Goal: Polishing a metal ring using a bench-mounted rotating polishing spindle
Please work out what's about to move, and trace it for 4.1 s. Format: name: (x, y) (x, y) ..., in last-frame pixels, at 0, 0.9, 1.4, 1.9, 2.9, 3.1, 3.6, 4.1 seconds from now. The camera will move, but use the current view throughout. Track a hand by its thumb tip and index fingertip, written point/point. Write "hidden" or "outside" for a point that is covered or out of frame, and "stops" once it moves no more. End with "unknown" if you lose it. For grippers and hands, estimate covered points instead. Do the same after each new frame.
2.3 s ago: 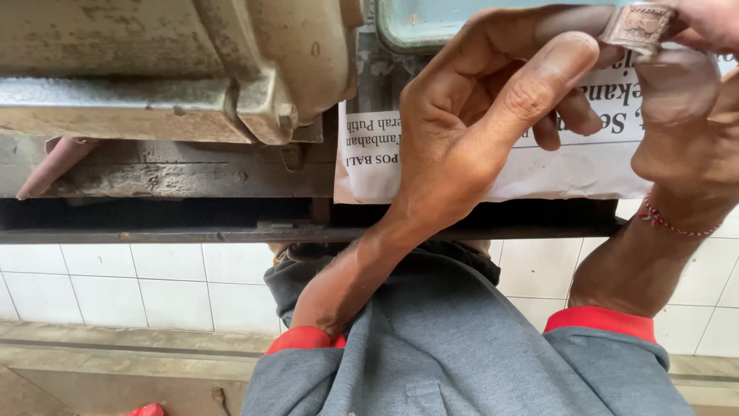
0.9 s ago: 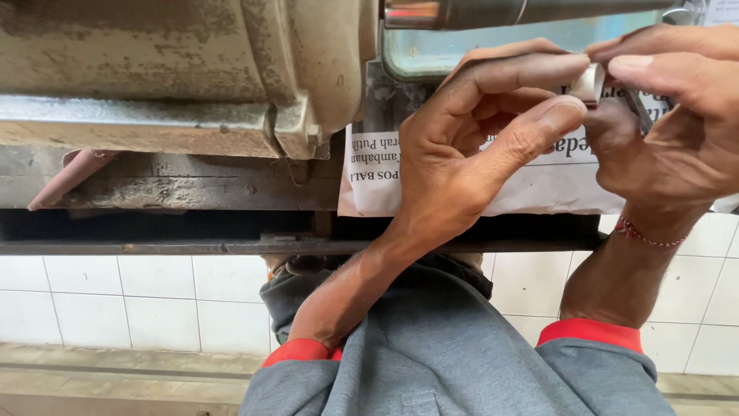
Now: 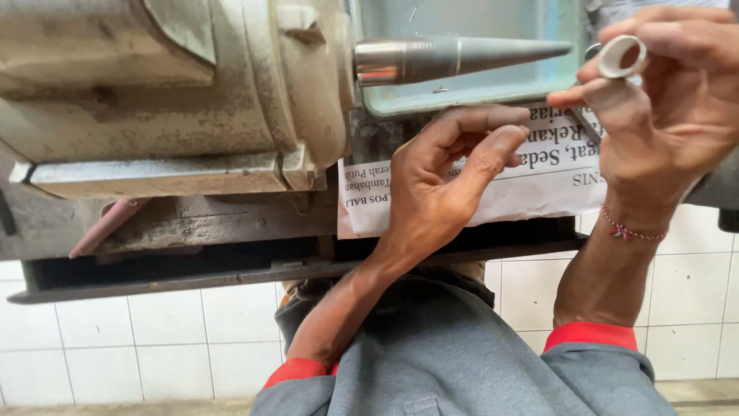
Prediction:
wide silver ring: (624, 57) (603, 48) (549, 50) stops
left hand: (514, 136)/(523, 121) (496, 149)/(504, 133) stops
right hand: (602, 66)/(659, 36) (576, 53)/(621, 23) (528, 65)/(567, 25) (524, 65)/(552, 30) (524, 59)/(555, 32) (527, 55)/(548, 34) (526, 60)/(555, 30) (522, 64)/(559, 34)

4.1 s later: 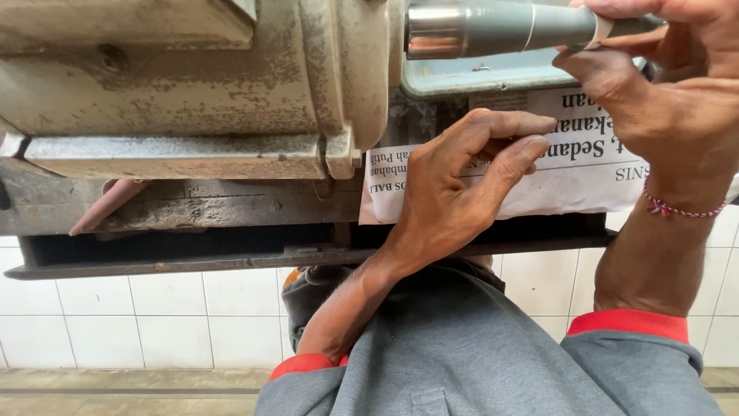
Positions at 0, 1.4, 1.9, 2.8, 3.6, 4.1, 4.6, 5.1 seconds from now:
wide silver ring: (599, 27) (605, 28) (611, 26) (612, 24) (621, 28) (628, 28) (625, 34) (623, 32)
right hand: (568, 41)/(616, 6) (577, 40)/(633, 4) (588, 36)/(635, 9) (601, 32)/(614, 23) (583, 39)/(615, 41) (602, 36)/(624, 53) (591, 45)/(633, 39) (595, 39)/(624, 30)

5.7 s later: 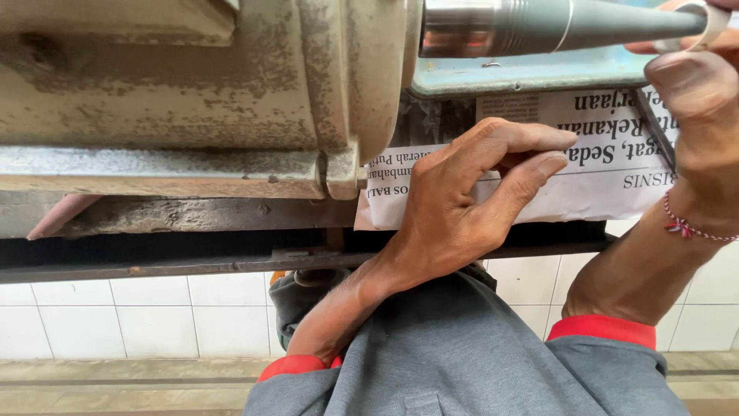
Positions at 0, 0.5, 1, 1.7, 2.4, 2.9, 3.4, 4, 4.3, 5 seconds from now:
wide silver ring: (697, 25) (667, 29) (661, 35) (673, 27) outside outside outside outside (711, 22) (655, 33)
left hand: (554, 164)/(566, 146) (557, 165)/(570, 146) (557, 167)/(572, 148) (562, 169)/(575, 147) (560, 167)/(572, 145) (563, 159)/(575, 140) stops
right hand: (667, 61)/(645, 53) (629, 47)/(679, 21) (620, 43)/(661, 10) (642, 42)/(651, 41) outside/(699, 52) outside/(718, 29) outside (736, 21)/outside (667, 33)/(696, 4) (605, 50)/(686, 4)

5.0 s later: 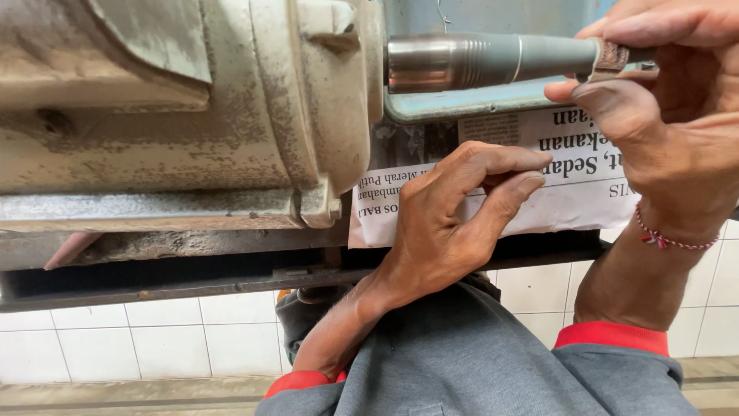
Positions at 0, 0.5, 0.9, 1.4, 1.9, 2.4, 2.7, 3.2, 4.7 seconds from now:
wide silver ring: (606, 59) (609, 56) (607, 55) (606, 54) (604, 58) (595, 61) (602, 59) (608, 53) (631, 65)
right hand: (563, 75)/(630, 33) (582, 67)/(632, 30) (589, 60)/(614, 28) (596, 53)/(602, 38) (574, 75)/(624, 33) (571, 77)/(626, 38) (587, 67)/(635, 29) (607, 47)/(630, 27) (596, 77)/(642, 37)

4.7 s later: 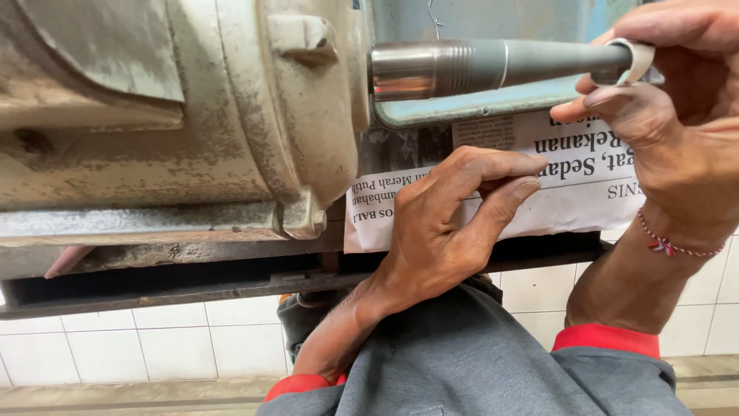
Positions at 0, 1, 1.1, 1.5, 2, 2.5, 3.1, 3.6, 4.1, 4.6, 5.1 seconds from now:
wide silver ring: (627, 62) (602, 63) (602, 61) (599, 56) (595, 61) (599, 57) (596, 61) (593, 62) (594, 60) (614, 56) (720, 43)
right hand: (591, 75)/(637, 34) (582, 72)/(613, 34) (580, 70)/(612, 30) (575, 64)/(618, 21) (573, 76)/(610, 30) (574, 65)/(616, 25) (569, 69)/(609, 30) (568, 73)/(610, 31) (569, 72)/(606, 29) (588, 67)/(632, 25) (707, 55)/(695, 21)

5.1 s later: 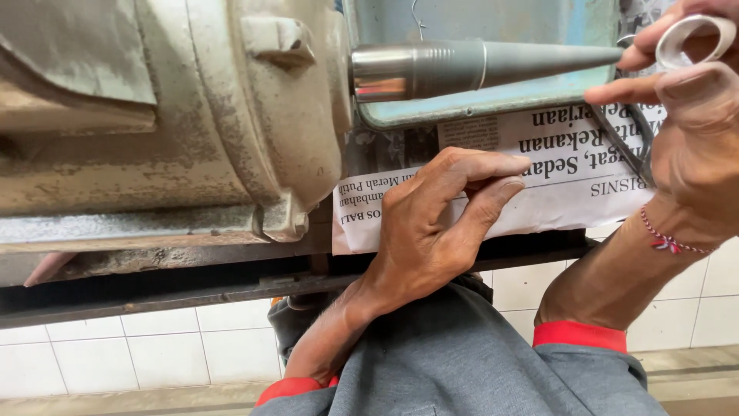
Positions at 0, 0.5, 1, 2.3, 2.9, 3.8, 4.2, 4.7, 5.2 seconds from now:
wide silver ring: (695, 43) (658, 41) (602, 58) (580, 55) (576, 62) (572, 58) stops
right hand: (682, 54)/(671, 21) (593, 63)/(644, 36) (558, 70)/(608, 36) (552, 61)/(595, 29) (543, 67)/(595, 33) (547, 63)/(588, 36) (549, 69)/(591, 33) (551, 58)/(595, 30) (548, 60)/(583, 36)

